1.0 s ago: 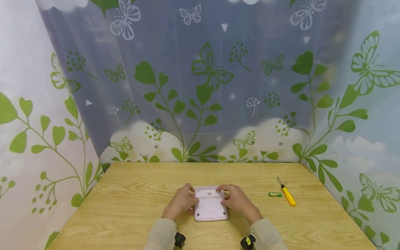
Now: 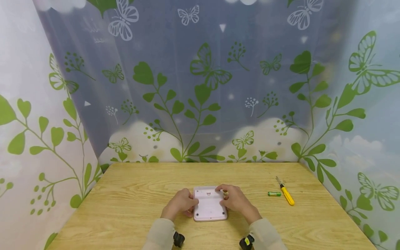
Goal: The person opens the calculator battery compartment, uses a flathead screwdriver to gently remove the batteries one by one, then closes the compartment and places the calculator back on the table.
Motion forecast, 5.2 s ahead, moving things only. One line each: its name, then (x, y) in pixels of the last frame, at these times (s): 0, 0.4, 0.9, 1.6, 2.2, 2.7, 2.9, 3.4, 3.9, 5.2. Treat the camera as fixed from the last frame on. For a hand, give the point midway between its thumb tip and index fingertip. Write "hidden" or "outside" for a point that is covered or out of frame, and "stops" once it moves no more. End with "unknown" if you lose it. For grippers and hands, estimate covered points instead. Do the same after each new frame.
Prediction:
pink calculator: (210, 203) (209, 202) (210, 198) (209, 195) (209, 193) (205, 190) (205, 190) (206, 190) (211, 190) (223, 192)
left hand: (196, 200) (197, 198) (199, 192) (200, 187) (201, 186) (196, 184) (196, 183) (200, 183) (208, 186) (224, 203)
right hand: (217, 193) (218, 193) (219, 191) (218, 190) (217, 190) (215, 189) (215, 189) (217, 184) (219, 178) (228, 180)

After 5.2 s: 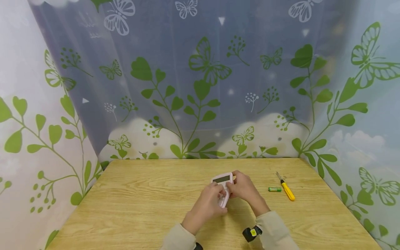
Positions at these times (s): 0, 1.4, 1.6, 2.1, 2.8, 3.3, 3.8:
pink calculator: (223, 189) (213, 202) (213, 201) (214, 201) (213, 201) stops
left hand: (224, 200) (198, 186) (199, 185) (199, 189) (197, 189) stops
right hand: (228, 177) (226, 182) (226, 182) (227, 182) (225, 182) (225, 182) (224, 184)

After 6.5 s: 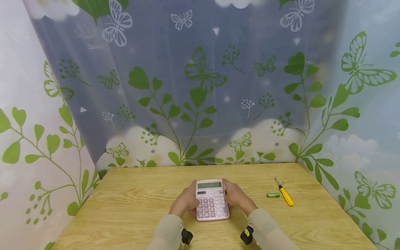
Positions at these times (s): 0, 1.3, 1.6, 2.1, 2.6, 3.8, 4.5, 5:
pink calculator: (211, 200) (204, 200) (202, 199) stops
left hand: (196, 188) (190, 188) stops
right hand: (223, 185) (216, 189) (215, 188) stops

